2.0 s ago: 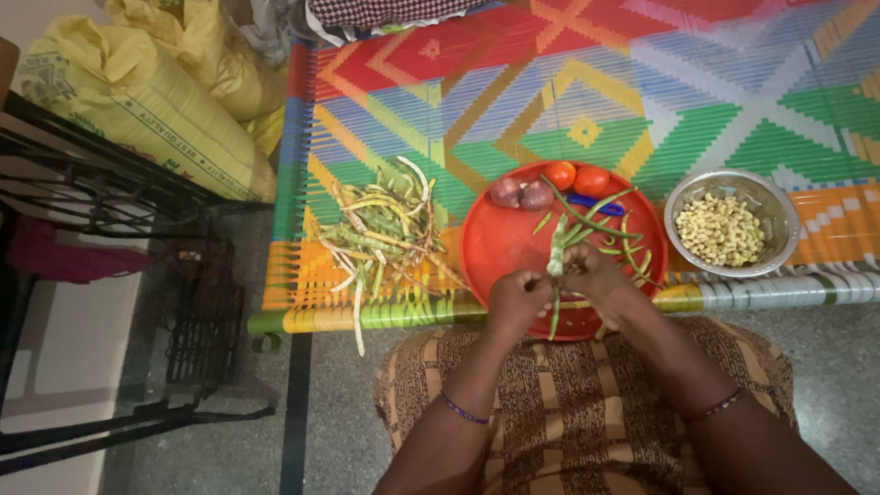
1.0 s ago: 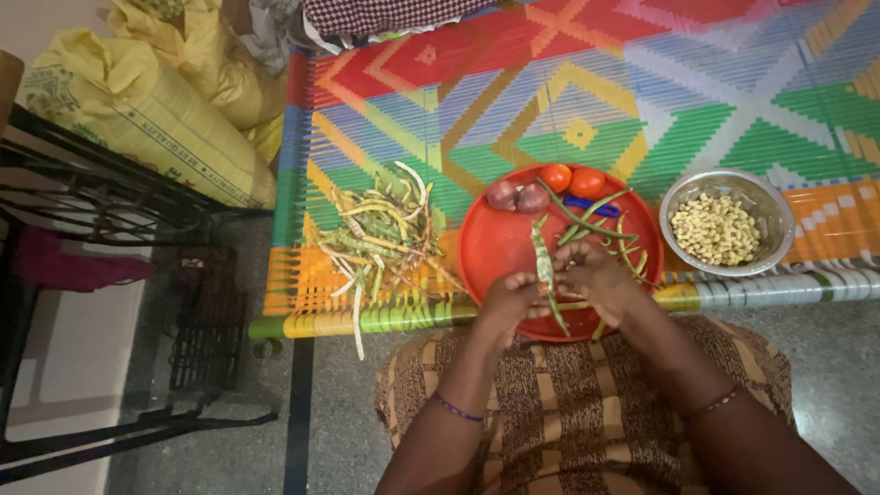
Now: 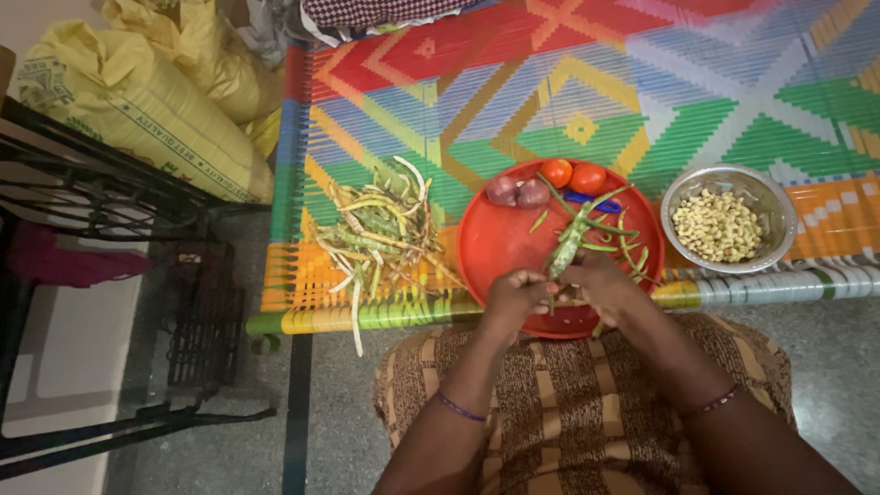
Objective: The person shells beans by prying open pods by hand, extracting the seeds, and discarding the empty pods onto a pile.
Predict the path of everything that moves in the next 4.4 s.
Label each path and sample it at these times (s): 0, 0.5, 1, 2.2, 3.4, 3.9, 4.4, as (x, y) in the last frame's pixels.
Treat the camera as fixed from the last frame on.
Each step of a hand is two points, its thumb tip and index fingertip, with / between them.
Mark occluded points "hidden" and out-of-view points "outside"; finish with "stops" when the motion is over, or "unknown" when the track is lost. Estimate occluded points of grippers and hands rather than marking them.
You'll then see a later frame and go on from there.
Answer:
green bean pod: (564, 256) (548, 247) (547, 246) (549, 254) (543, 265) (551, 261) (548, 257)
left hand: (549, 284)/(551, 284) (551, 283)/(549, 275) (543, 282)/(547, 281) (546, 277)/(547, 273) (534, 271)/(537, 259) (540, 273)/(541, 263) (547, 276)/(547, 273)

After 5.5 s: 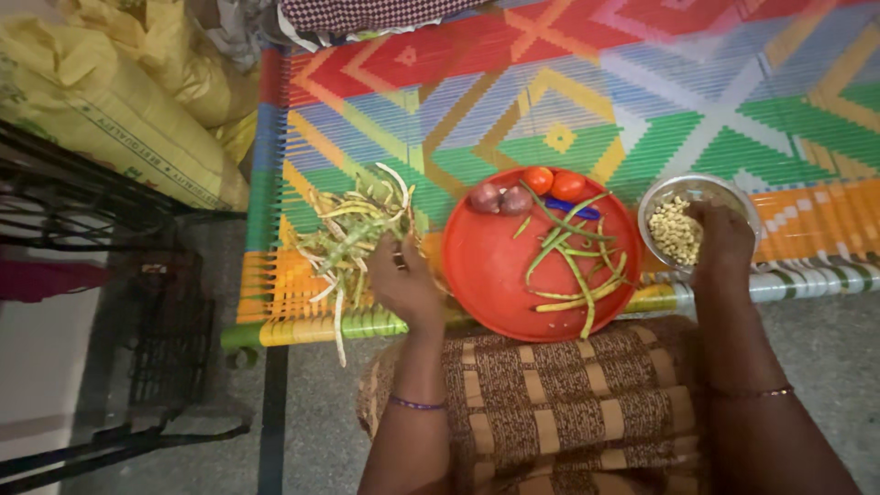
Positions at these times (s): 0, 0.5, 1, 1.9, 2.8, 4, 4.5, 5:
thin small bean pods: (583, 253) (583, 253) (578, 253) (779, 190) (750, 219) stops
short bean pod piece: (521, 227) (521, 227) (521, 227) (521, 227) (521, 227) (521, 227) (523, 230) (668, 177)
left hand: (407, 239)/(396, 237) (480, 256)/(457, 229) (500, 260)/(496, 241) (492, 260)/(487, 247) (496, 261)/(494, 246) (458, 256)/(466, 253) (404, 234)/(376, 220) (432, 236)/(431, 222)
right hand: (702, 205)/(691, 205) (595, 247)/(586, 241) (580, 259)/(583, 254) (779, 188)/(786, 194) (586, 269)/(593, 267) (570, 246)/(564, 236) (535, 224)/(527, 215) (655, 180)/(662, 176)

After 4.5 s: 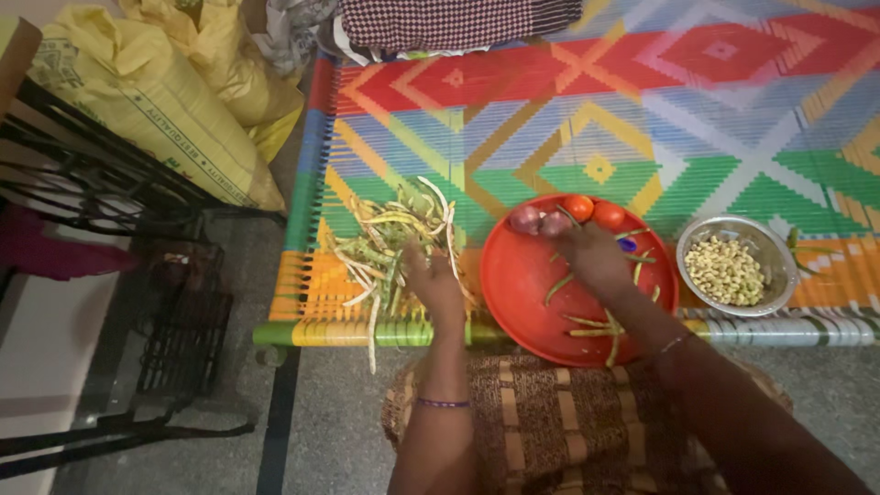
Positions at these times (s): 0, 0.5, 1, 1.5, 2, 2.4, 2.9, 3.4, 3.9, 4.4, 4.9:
long green bean pod: (589, 247) (589, 247) (589, 247) (607, 298) (635, 382) (658, 433) (639, 420) (564, 429) (535, 399) (530, 384) (574, 416)
round red plate: (579, 279) (579, 279) (579, 279) (579, 279) (579, 279) (579, 279) (579, 279) (574, 293) (573, 350) (566, 372) (562, 357)
short bean pod piece: (557, 254) (704, 215) hidden hidden hidden hidden hidden hidden hidden hidden hidden
left hand: (436, 248)/(409, 232) (464, 253)/(464, 239) (489, 268)/(491, 253) (536, 330)/(534, 315) (615, 404)/(624, 382) (640, 446)/(653, 431) (622, 420)/(628, 430) (533, 350)/(552, 352) (509, 342)/(519, 339) (520, 348)/(527, 349) (557, 376)/(556, 366)
right hand: (565, 249)/(557, 240) (687, 216)/(694, 213) (645, 258)/(650, 261) (549, 325)/(548, 317) (640, 366)/(625, 360) (652, 411)/(638, 405) (639, 402)/(630, 400) (552, 409)/(555, 387) (581, 463)/(581, 457) (587, 485)/(588, 479) (589, 393)/(580, 378)

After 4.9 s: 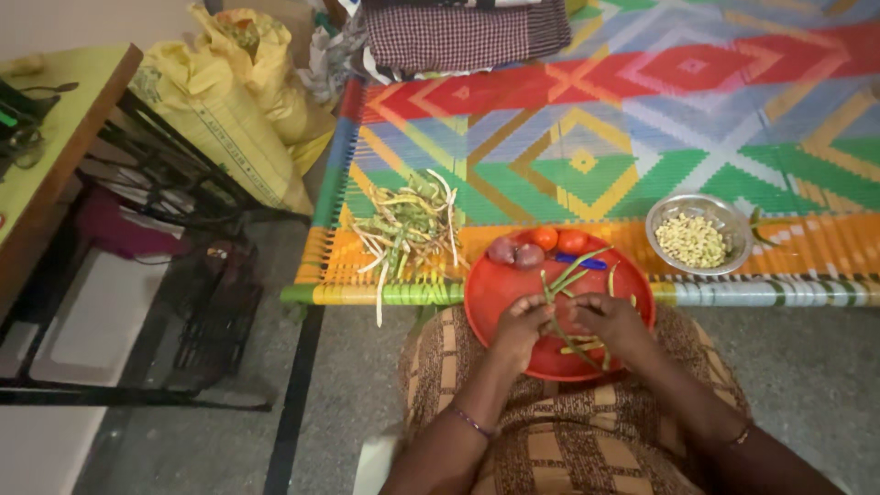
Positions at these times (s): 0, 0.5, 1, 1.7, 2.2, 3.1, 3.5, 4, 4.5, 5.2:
long green bean pod: (561, 330) (562, 307) (570, 302) (560, 350) (557, 347) (555, 346) (558, 330) (551, 335) (550, 330) (567, 310)
left hand: (549, 306)/(549, 300) (561, 314)/(559, 307) (560, 307)/(559, 302) (549, 307)/(552, 305) (553, 307)/(552, 310) (550, 299)/(551, 300) (553, 302)/(554, 303) (554, 304)/(559, 309) (542, 305)/(547, 306) (557, 316)/(556, 319)
right hand: (574, 311)/(568, 306) (575, 304)/(567, 302) (574, 308)/(573, 311) (564, 313)/(560, 315) (554, 305)/(559, 308) (557, 308)/(557, 314) (565, 307)/(561, 309) (566, 310)/(561, 302) (552, 312)/(555, 309) (567, 312)/(569, 304)

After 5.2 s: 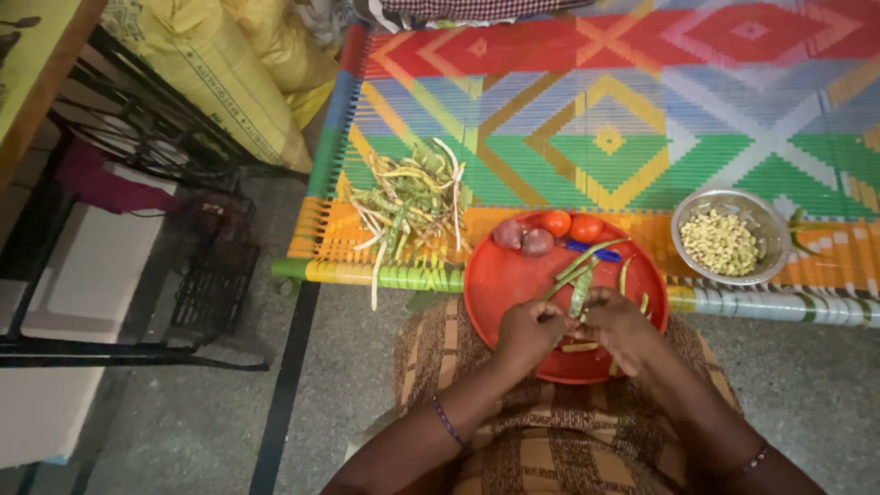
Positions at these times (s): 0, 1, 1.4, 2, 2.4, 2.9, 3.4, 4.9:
long green bean pod: (577, 305) (568, 306) (566, 315) (575, 313) (561, 310) (567, 306) (574, 298) (469, 232)
left hand: (566, 319)/(565, 322) (553, 308)/(556, 300) (553, 301)/(561, 304) (563, 316)/(566, 313) (557, 310)/(557, 308) (557, 311)/(560, 311) (564, 316)/(561, 317) (464, 244)/(471, 232)
right hand: (578, 313)/(580, 302) (577, 307)/(562, 301) (568, 313)/(565, 316) (581, 310)/(580, 310) (575, 309)/(567, 309) (566, 317)/(563, 313) (571, 304)/(563, 310) (782, 211)/(754, 207)

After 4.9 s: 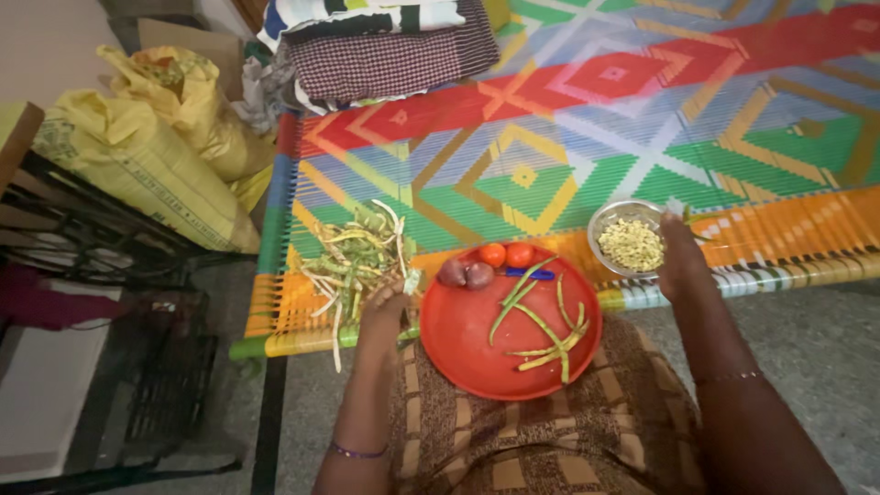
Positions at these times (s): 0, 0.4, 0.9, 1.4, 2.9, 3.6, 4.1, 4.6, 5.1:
long green bean pod: (410, 282) (351, 240) (345, 255) stops
green bean pod: (507, 307) (507, 307) (483, 337) (484, 400) (477, 364) (484, 386) (483, 394) (491, 362) (494, 382)
left hand: (406, 294)/(412, 281) (345, 261)/(339, 253) (447, 317)/(445, 307) (505, 341)/(510, 334) (511, 355)/(504, 357) (511, 351)/(510, 357) (512, 355)/(517, 361) (506, 347)/(508, 351) (506, 350)/(512, 353)
right hand: (668, 216)/(649, 217) (565, 279)/(560, 272) (514, 304)/(513, 298) (520, 339)/(518, 327) (523, 347)/(519, 343) (525, 343)/(520, 345) (518, 350)/(520, 352) (515, 347)/(516, 348) (512, 355)/(518, 349)

